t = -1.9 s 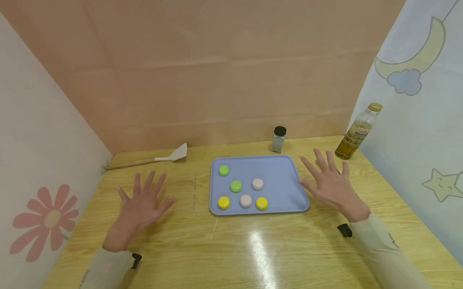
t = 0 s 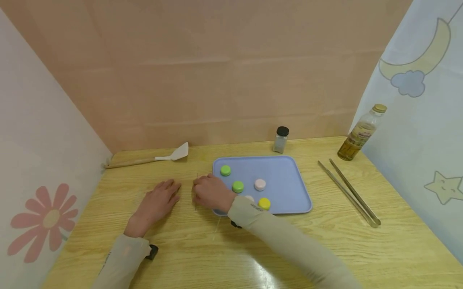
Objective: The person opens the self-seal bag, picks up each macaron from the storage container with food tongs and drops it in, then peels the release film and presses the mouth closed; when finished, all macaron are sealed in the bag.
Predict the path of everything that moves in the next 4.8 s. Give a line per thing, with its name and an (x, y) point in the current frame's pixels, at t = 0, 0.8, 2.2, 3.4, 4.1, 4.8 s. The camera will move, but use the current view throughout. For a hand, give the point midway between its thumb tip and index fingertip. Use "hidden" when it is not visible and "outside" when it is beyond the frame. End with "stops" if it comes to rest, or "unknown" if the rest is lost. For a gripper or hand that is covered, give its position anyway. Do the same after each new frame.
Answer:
left hand: (180, 192) (180, 194) (170, 189) stops
right hand: (197, 200) (197, 203) (196, 203) (231, 191) (289, 202) (367, 216)

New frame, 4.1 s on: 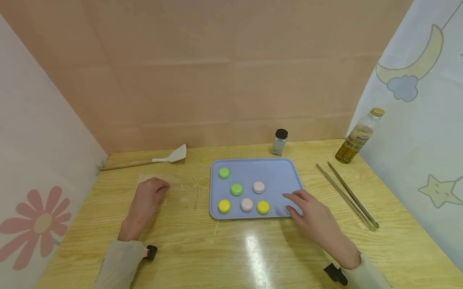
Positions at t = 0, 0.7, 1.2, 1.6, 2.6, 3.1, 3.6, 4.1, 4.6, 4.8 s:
long metal food tongs: (348, 197) (348, 197) (348, 197) (348, 197) (345, 192) (347, 193) (347, 193) (337, 192) (319, 203) (312, 206)
right hand: (289, 205) (366, 218) (380, 217) (371, 209) (357, 198) (360, 201) (363, 204) (357, 204) (338, 215) (334, 218)

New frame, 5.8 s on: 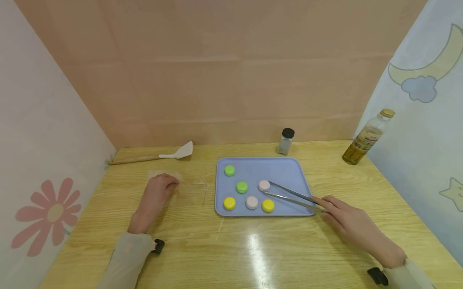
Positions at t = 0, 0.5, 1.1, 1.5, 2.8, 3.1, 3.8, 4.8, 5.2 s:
long metal food tongs: (305, 201) (303, 200) (305, 200) (298, 199) (244, 193) (236, 193) (220, 192) (205, 193) (201, 194)
pale pink macaron: (264, 185) (264, 185) (265, 185) (258, 183) (205, 189) (198, 190) (184, 190) hidden hidden
right hand: (323, 210) (319, 208) (320, 207) (314, 206) (258, 198) (251, 195) (232, 194) (217, 195) (212, 195)

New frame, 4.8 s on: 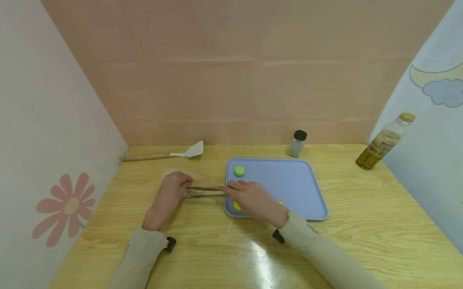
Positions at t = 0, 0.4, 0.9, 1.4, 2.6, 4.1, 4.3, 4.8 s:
long metal food tongs: (215, 193) (211, 193) (211, 194) (222, 193) (279, 200) (331, 225) (333, 226) (326, 223)
right hand: (227, 196) (222, 195) (224, 196) (236, 197) (294, 206) (359, 239) (361, 239) (350, 234)

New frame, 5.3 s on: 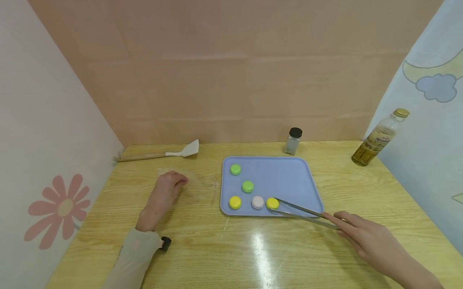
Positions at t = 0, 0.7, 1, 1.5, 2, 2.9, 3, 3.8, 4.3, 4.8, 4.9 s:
long metal food tongs: (315, 218) (317, 216) (310, 213) (282, 201) (258, 195) (228, 188) (226, 188) (214, 186) (210, 185) stops
yellow macaron: (272, 203) (272, 201) (265, 198) (240, 190) (218, 187) (192, 184) (190, 184) (178, 183) stops
right hand: (336, 227) (340, 225) (332, 222) (302, 206) (274, 200) (244, 190) (242, 189) (227, 188) (224, 186) (220, 185) (220, 185)

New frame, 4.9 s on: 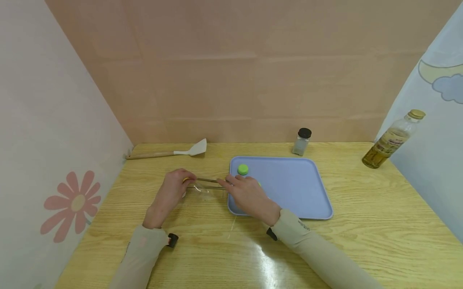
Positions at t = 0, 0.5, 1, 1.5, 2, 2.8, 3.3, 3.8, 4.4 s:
long metal food tongs: (214, 185) (217, 185) (228, 187) (244, 193) (265, 197) (301, 214) (318, 220) (311, 218) (306, 216)
right hand: (228, 185) (229, 187) (244, 190) (259, 198) (286, 203) (323, 224) (340, 233) (332, 228) (325, 226)

